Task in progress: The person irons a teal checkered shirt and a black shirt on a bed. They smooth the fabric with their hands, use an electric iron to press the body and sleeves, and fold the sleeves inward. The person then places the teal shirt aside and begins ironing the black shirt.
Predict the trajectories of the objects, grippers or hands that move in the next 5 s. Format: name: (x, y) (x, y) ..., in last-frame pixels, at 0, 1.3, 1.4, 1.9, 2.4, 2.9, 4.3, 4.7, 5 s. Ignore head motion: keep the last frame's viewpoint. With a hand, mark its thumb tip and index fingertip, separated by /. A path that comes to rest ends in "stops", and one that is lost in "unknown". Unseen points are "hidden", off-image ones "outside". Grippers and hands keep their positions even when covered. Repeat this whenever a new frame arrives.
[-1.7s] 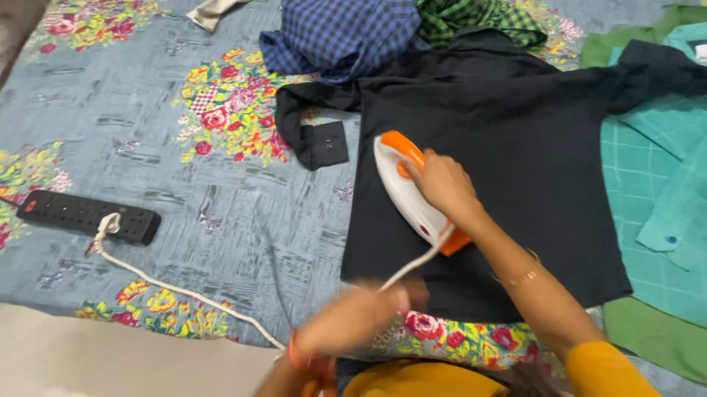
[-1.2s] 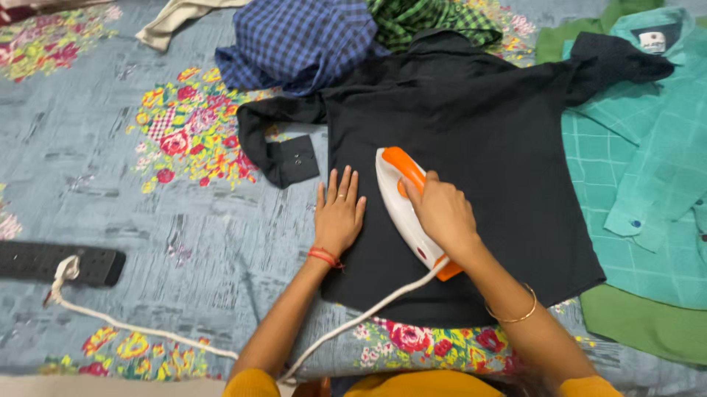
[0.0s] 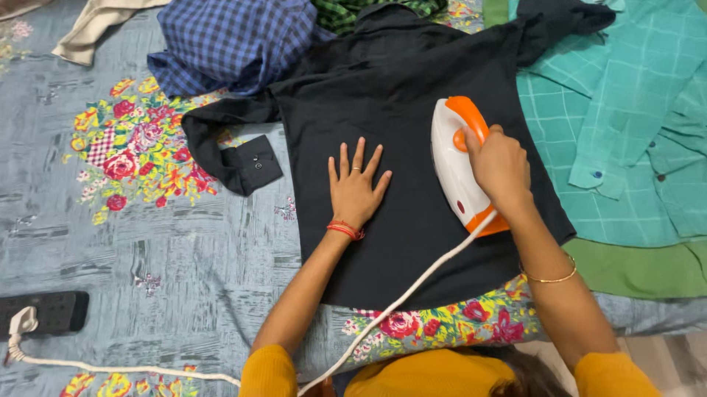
white and orange electric iron: (466, 163) (538, 200) (540, 204) (546, 245) (539, 254) (564, 291) (418, 204) (446, 161) (464, 144)
left hand: (389, 174)/(379, 146) (442, 179)/(435, 148) (441, 178)/(435, 149) (441, 178)/(434, 148) (433, 192)/(428, 160) (436, 285)/(434, 237) (345, 184)/(334, 163) (360, 145)/(346, 124) (361, 148)/(346, 127)
right hand: (466, 131)/(491, 144) (546, 165)/(572, 183) (547, 171)/(576, 186) (549, 219)/(591, 188) (546, 225)/(577, 192) (565, 258)/(564, 216) (396, 184)/(388, 145) (437, 133)/(443, 100) (462, 117)/(470, 86)

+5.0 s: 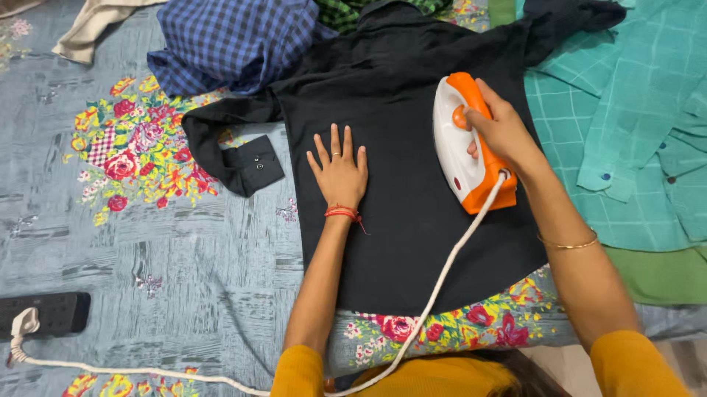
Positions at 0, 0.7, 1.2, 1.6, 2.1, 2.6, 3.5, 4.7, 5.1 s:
white and orange electric iron: (471, 143) (507, 144) (485, 173) (317, 181) (123, 217) (141, 219) (130, 240) stops
black shirt: (411, 160) (411, 160) (411, 160) (411, 160) (411, 160) (411, 160) (411, 160) (412, 196) (417, 197)
left hand: (362, 149)/(345, 127) (360, 148)/(342, 127) (375, 200)/(361, 174) (391, 284)/(399, 251) (221, 302)/(234, 289) (154, 338)/(155, 333) (285, 246)/(254, 236) (301, 328)/(293, 276) (304, 346)/(296, 295)
right hand: (467, 115)/(477, 81) (519, 112)/(533, 80) (475, 138)/(477, 106) (278, 179)/(265, 118) (66, 265)/(4, 218) (123, 263)/(76, 255) (418, 167)/(423, 147) (564, 281)/(552, 244) (554, 299)/(550, 266)

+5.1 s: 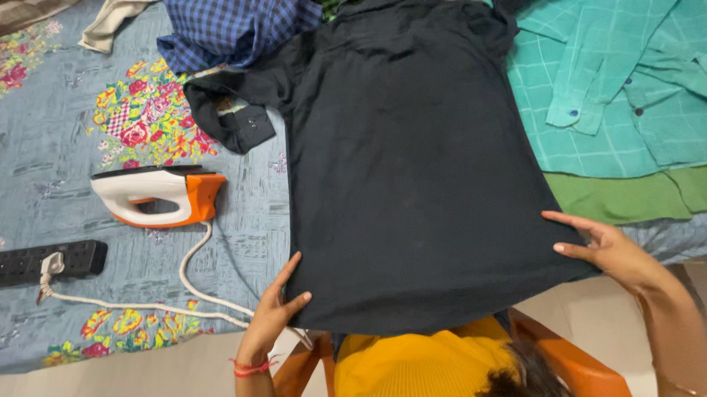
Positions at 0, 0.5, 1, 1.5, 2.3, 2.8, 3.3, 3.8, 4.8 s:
white and orange electric iron: (158, 196) (158, 196) (158, 196) (158, 196) (158, 196) (158, 196) (158, 196) (143, 207) (309, 141)
black shirt: (414, 165) (408, 161) (405, 159) (394, 153) (394, 151) (409, 151) stops
left hand: (311, 299)/(302, 255) (288, 142)/(284, 125) (300, 46)/(287, 41) (297, 49)/(284, 59) (279, 57)/(269, 45) (337, 76)/(319, 56) (329, 122)/(316, 107) (105, 244)/(109, 236) (193, 193)/(201, 190)
right hand: (551, 249)/(547, 219) (513, 89)/(508, 77) (425, 26)/(438, 9) (435, 21)/(441, 10) (405, 54)/(428, 26) (427, 52)/(447, 25) (394, 67)/(396, 45) (163, 240)/(150, 232) (278, 114)/(282, 107)

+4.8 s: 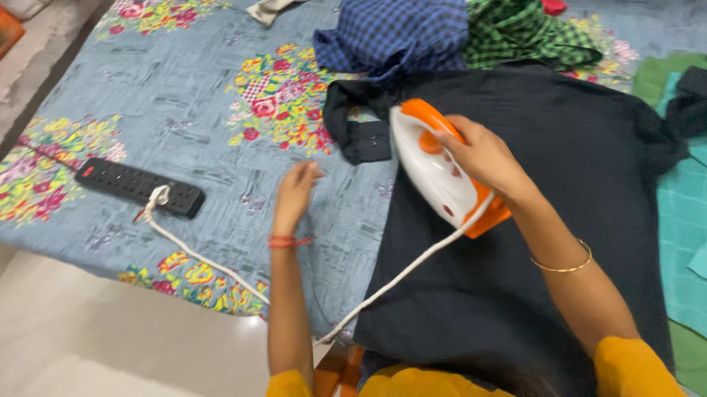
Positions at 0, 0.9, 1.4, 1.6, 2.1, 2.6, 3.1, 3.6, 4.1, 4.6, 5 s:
white and orange electric iron: (444, 168) (461, 140) (485, 136) (499, 137) (510, 139) (562, 129) (598, 134) (629, 146) (630, 172) (604, 227) (386, 173)
left hand: (312, 166)/(316, 165) (412, 148)/(410, 129) (408, 148)/(405, 130) (410, 148)/(404, 136) (471, 114)/(469, 92) (470, 116)/(465, 94) (470, 116)/(464, 94) (470, 114)/(464, 92) (467, 115)/(460, 92) (432, 156)/(436, 148) (289, 168)/(300, 169)
right hand: (436, 135)/(437, 128) (457, 107)/(467, 100) (485, 103)/(498, 95) (501, 103)/(517, 98) (512, 107)/(533, 98) (571, 97)/(587, 95) (613, 99)/(629, 105) (650, 112)/(672, 113) (653, 141)/(680, 143) (615, 186)/(605, 186) (360, 189)/(361, 152)

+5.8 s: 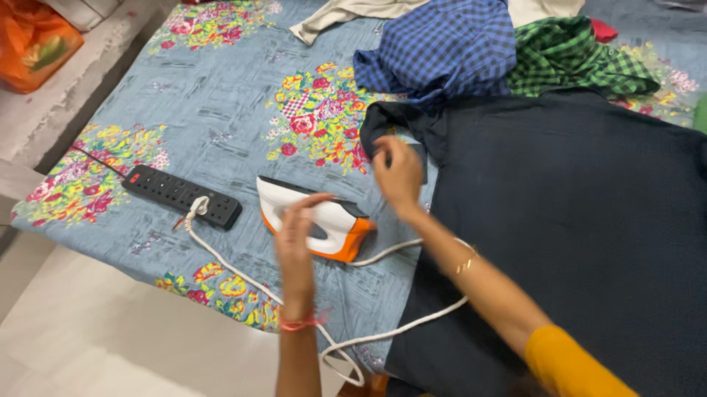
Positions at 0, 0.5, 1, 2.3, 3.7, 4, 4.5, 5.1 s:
white and orange electric iron: (314, 219) (314, 219) (314, 219) (314, 219) (314, 219) (326, 210) (497, 138) (464, 119)
left hand: (305, 211)/(325, 199) (416, 214)/(430, 210) (347, 138)/(338, 126) (253, 145)/(254, 125) (254, 152)/(247, 132) (251, 151)/(245, 131) (257, 153)/(246, 136) (259, 153)/(248, 133)
right hand: (379, 152)/(379, 143) (391, 132)/(388, 131) (387, 139)/(376, 139) (412, 160)/(414, 157) (336, 265)/(326, 238) (318, 248)/(309, 225) (497, 128)/(492, 121) (459, 102)/(456, 102)

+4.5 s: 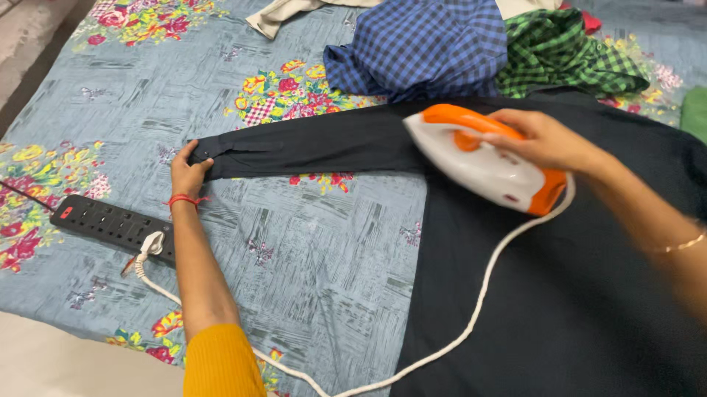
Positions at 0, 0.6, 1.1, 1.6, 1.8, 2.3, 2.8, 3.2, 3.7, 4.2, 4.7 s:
white and orange electric iron: (486, 158) (447, 130) (417, 130) (396, 134) (396, 147) (375, 152) (332, 157) (315, 156) (303, 150) (262, 151) (242, 155)
left hand: (211, 160)/(197, 141) (214, 161)/(200, 137) (213, 161)/(197, 139) (207, 164)/(191, 141) (206, 163)/(189, 141) (205, 162)/(188, 139) (204, 155)/(189, 131) (205, 153)/(187, 129) (201, 154)/(184, 130) (193, 149)/(180, 131) (188, 150)/(166, 130)
right hand: (485, 144)/(477, 132) (440, 109)/(437, 107) (408, 105)/(410, 106) (383, 113)/(385, 118) (381, 125)/(383, 128) (358, 131)/(361, 132) (316, 135)/(322, 135) (296, 134)/(303, 138) (291, 133)/(298, 135) (244, 135)/(252, 136) (223, 139)/(235, 141)

